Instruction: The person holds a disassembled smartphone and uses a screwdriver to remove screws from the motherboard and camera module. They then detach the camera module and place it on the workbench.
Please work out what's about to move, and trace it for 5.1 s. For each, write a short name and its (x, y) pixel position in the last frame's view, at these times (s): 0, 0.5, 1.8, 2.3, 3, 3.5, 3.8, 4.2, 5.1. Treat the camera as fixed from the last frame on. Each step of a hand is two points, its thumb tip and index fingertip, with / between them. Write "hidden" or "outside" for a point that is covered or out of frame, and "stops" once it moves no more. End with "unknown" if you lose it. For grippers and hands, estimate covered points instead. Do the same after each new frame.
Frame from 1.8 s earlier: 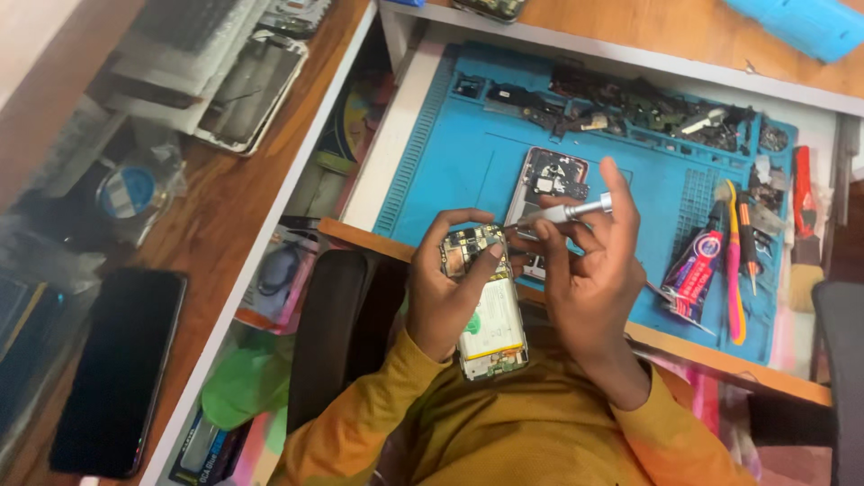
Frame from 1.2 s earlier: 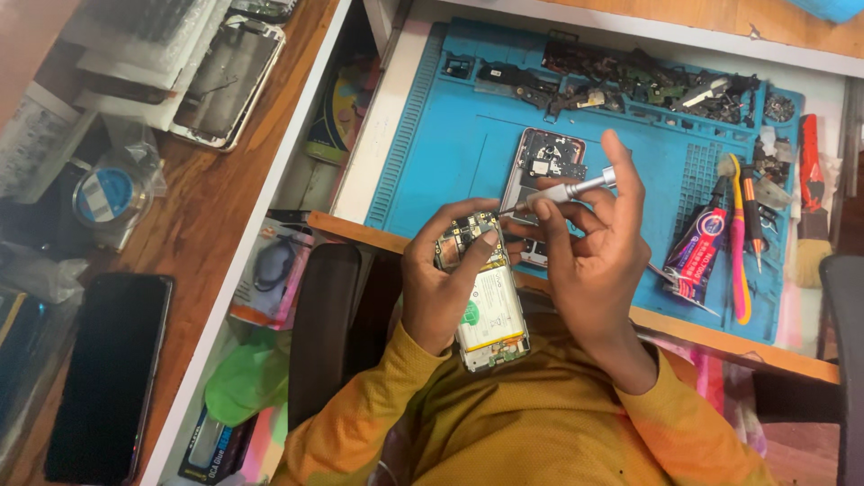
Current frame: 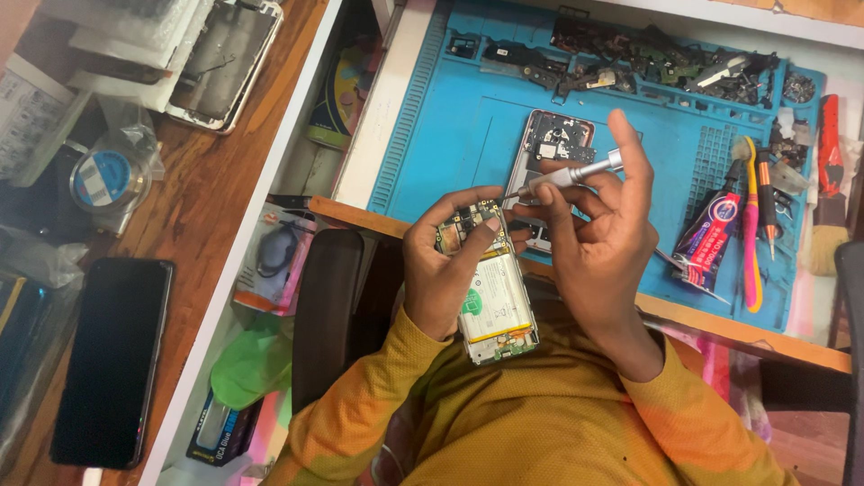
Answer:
silver precision screwdriver: (567, 177) (544, 195) (535, 197) (567, 176) (573, 179) (574, 182) (571, 181) (569, 186) (554, 197)
left hand: (497, 223)/(501, 195) (497, 224)/(481, 169) (500, 230)/(488, 188) (504, 222)/(497, 194) (489, 210)/(498, 207) (485, 207)/(498, 212) (485, 208)/(498, 215) (485, 206)/(502, 208) (503, 229)/(492, 180)
right hand: (544, 186)/(619, 120) (533, 204)/(575, 152) (540, 199)/(556, 159) (548, 193)/(618, 127) (554, 198)/(632, 127) (553, 199)/(632, 128) (551, 199)/(627, 128) (550, 200)/(627, 135) (541, 202)/(592, 148)

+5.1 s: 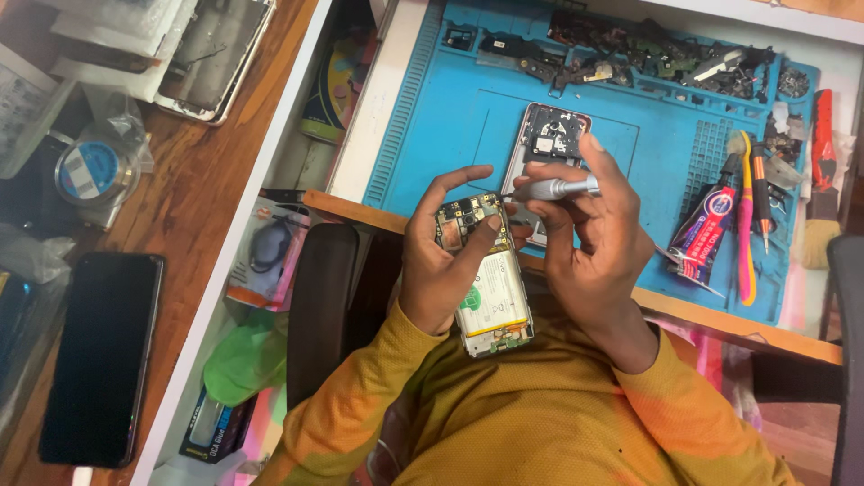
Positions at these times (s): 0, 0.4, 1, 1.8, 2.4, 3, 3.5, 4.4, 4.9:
opened smartphone with white battery: (486, 275) (486, 278) (485, 279) (482, 280) (481, 281) (484, 283) (484, 283) (539, 229) (513, 218)
silver precision screwdriver: (553, 189) (533, 193) (538, 192) (532, 193) (531, 191) (552, 177) (852, 170) outside outside
left hand: (500, 223)/(489, 172) (499, 223)/(489, 175) (501, 225)/(483, 171) (501, 225)/(478, 166) (502, 230)/(479, 166) (498, 226)/(471, 158) (500, 227)/(478, 166) (529, 143)/(545, 108) (479, 140)/(494, 114)
right hand: (540, 195)/(593, 139) (545, 196)/(543, 161) (544, 197)/(543, 155) (548, 188)/(540, 151) (543, 194)/(539, 156) (533, 186)/(569, 124) (807, 171)/(850, 119) (861, 143)/outside (669, 200)/(655, 184)

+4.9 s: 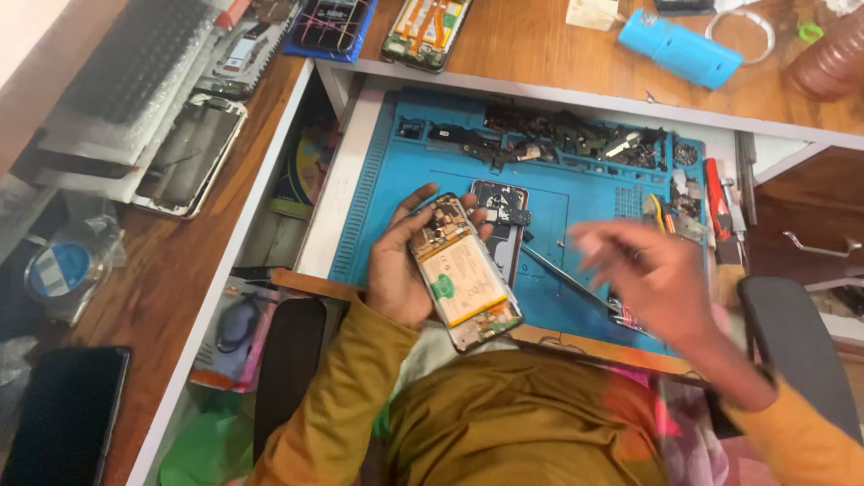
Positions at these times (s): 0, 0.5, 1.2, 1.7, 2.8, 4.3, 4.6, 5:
opened smartphone with white battery: (463, 273) (466, 250) (420, 231) (431, 236) (448, 253) (431, 239) stops
small black phone module: (509, 215) (509, 215) (509, 208) (512, 204) (504, 228) (456, 296) stops
left hand: (425, 208)/(436, 185) (458, 215)/(526, 221) (428, 206)/(439, 187) (449, 220)/(382, 148) (481, 230)/(480, 231) (374, 202)/(401, 161) (379, 204)/(408, 162) (383, 205)/(405, 162)
right hand: (590, 246)/(579, 232) (504, 278)/(481, 268) (527, 227)/(529, 204) (535, 224)/(543, 217) (528, 234)/(519, 217) (487, 292)/(470, 285) (481, 294)/(472, 278) (483, 296)/(479, 278)

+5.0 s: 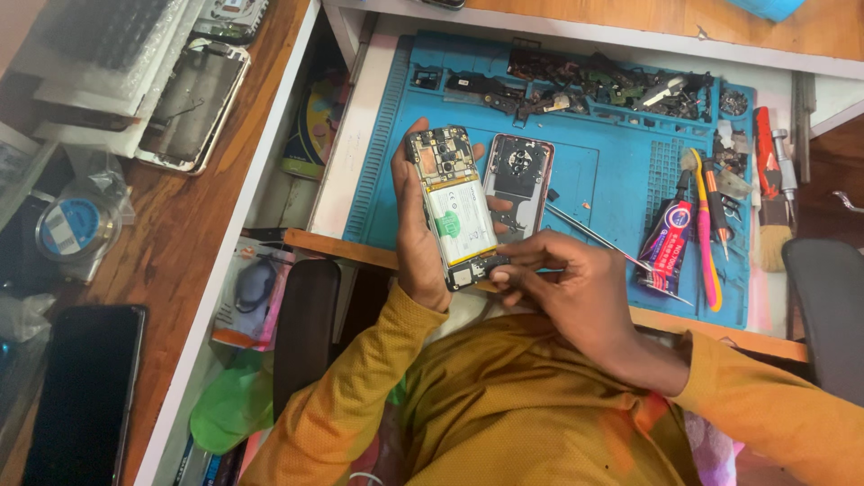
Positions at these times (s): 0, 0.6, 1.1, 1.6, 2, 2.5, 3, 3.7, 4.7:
opened smartphone with white battery: (454, 208) (457, 207) (456, 206) (465, 201) (514, 150) (505, 137) (509, 141) (511, 143) (455, 157)
small black phone module: (478, 270) (482, 271) (482, 272) (490, 265) (533, 220) (536, 216) (536, 219) (543, 223) (514, 214)
left hand: (401, 169)/(424, 122) (397, 175)/(424, 123) (382, 183)/(422, 124) (428, 168)/(443, 128) (514, 223)/(484, 149) (511, 216)/(474, 134) (518, 220)/(479, 136) (525, 231)/(481, 144) (514, 220)/(517, 184)
right hand: (504, 268)/(501, 248) (486, 274)/(503, 253) (484, 276)/(503, 240) (496, 266)/(495, 255) (536, 224)/(531, 213) (581, 199)/(541, 186) (567, 204)/(542, 193) (569, 208)/(543, 203) (675, 153)/(687, 153)

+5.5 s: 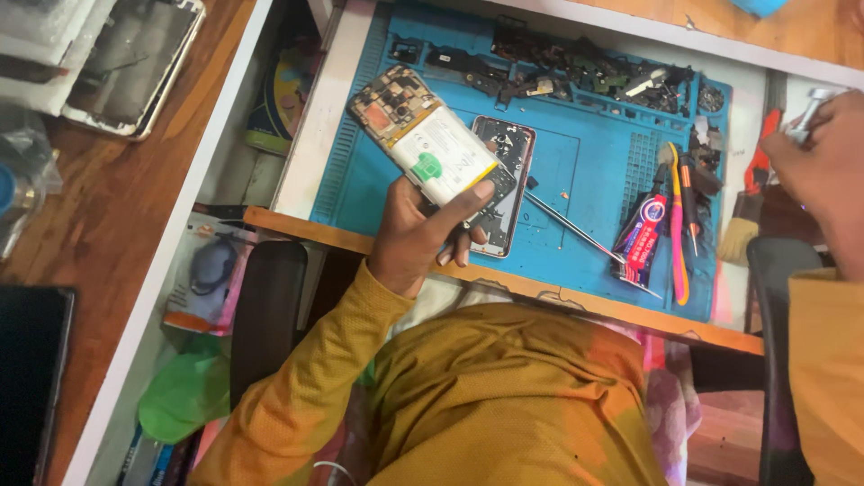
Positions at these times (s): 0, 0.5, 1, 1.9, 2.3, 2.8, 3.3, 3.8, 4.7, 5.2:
opened smartphone with white battery: (431, 140) (434, 152) (467, 174) (466, 175) (467, 174) (465, 174) (461, 171) (468, 172) (447, 165) (398, 155)
silver precision screwdriver: (803, 119) (740, 113) (581, 208) (583, 200) (567, 220) (567, 220) (565, 213) (572, 213) (590, 165) (576, 178)
small black phone module: (491, 190) (494, 204) (522, 225) (516, 238) (516, 242) (510, 247) (508, 242) (514, 245) (509, 214) (459, 188)
white paper scrap: hidden (652, 168) (680, 166) stops
left hand: (485, 196)/(491, 164) (493, 200)/(490, 190) (513, 216)/(521, 205) (516, 221)/(522, 219) (523, 227)/(520, 226) (521, 223)/(519, 220) (521, 219)/(519, 215) (523, 223)/(525, 218) (497, 214)/(505, 188) (454, 175)/(453, 143)
right hand: (764, 145)/(796, 131) (714, 123)/(739, 104) (569, 223)/(642, 134) (569, 213)/(628, 136) (561, 232)/(591, 161) (556, 236)/(575, 170) (557, 232)/(573, 165) (562, 226)/(575, 164) (574, 186)/(612, 102) (557, 189)/(599, 120)

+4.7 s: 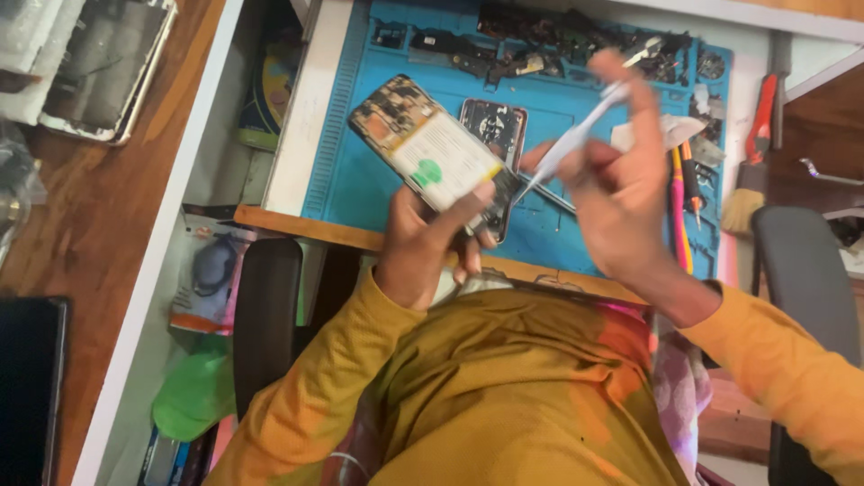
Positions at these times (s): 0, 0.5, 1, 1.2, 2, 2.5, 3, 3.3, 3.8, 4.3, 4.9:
opened smartphone with white battery: (431, 150) (381, 142) (393, 146) (395, 146) (437, 153) (439, 154) (440, 159) (439, 161) (441, 161) (441, 161) (450, 165)
silver precision screwdriver: (570, 140) (562, 155) (551, 157) (556, 153) (579, 160) (575, 161) (577, 166) (571, 186) (550, 207) (545, 198) (552, 191)
small black phone module: (497, 197) (444, 173) (452, 185) (453, 189) (501, 227) (501, 230) (499, 235) stops
left hand: (484, 197)/(493, 171) (438, 160)/(437, 127) (446, 170)/(448, 141) (446, 174)/(445, 143) (496, 221)/(497, 184) (499, 221)/(498, 189) (496, 221)/(497, 191) (495, 221)/(497, 193) (494, 220)/(498, 191) (493, 221)/(495, 195) (497, 227)/(499, 201)
right hand: (561, 165)/(599, 74) (548, 168)/(588, 95) (544, 169)/(583, 98) (546, 170)/(587, 97) (570, 187)/(614, 94) (562, 191)/(612, 92) (551, 194)/(617, 101) (550, 214)/(617, 121) (535, 226)/(563, 167) (537, 217)/(556, 149) (548, 207)/(566, 128)

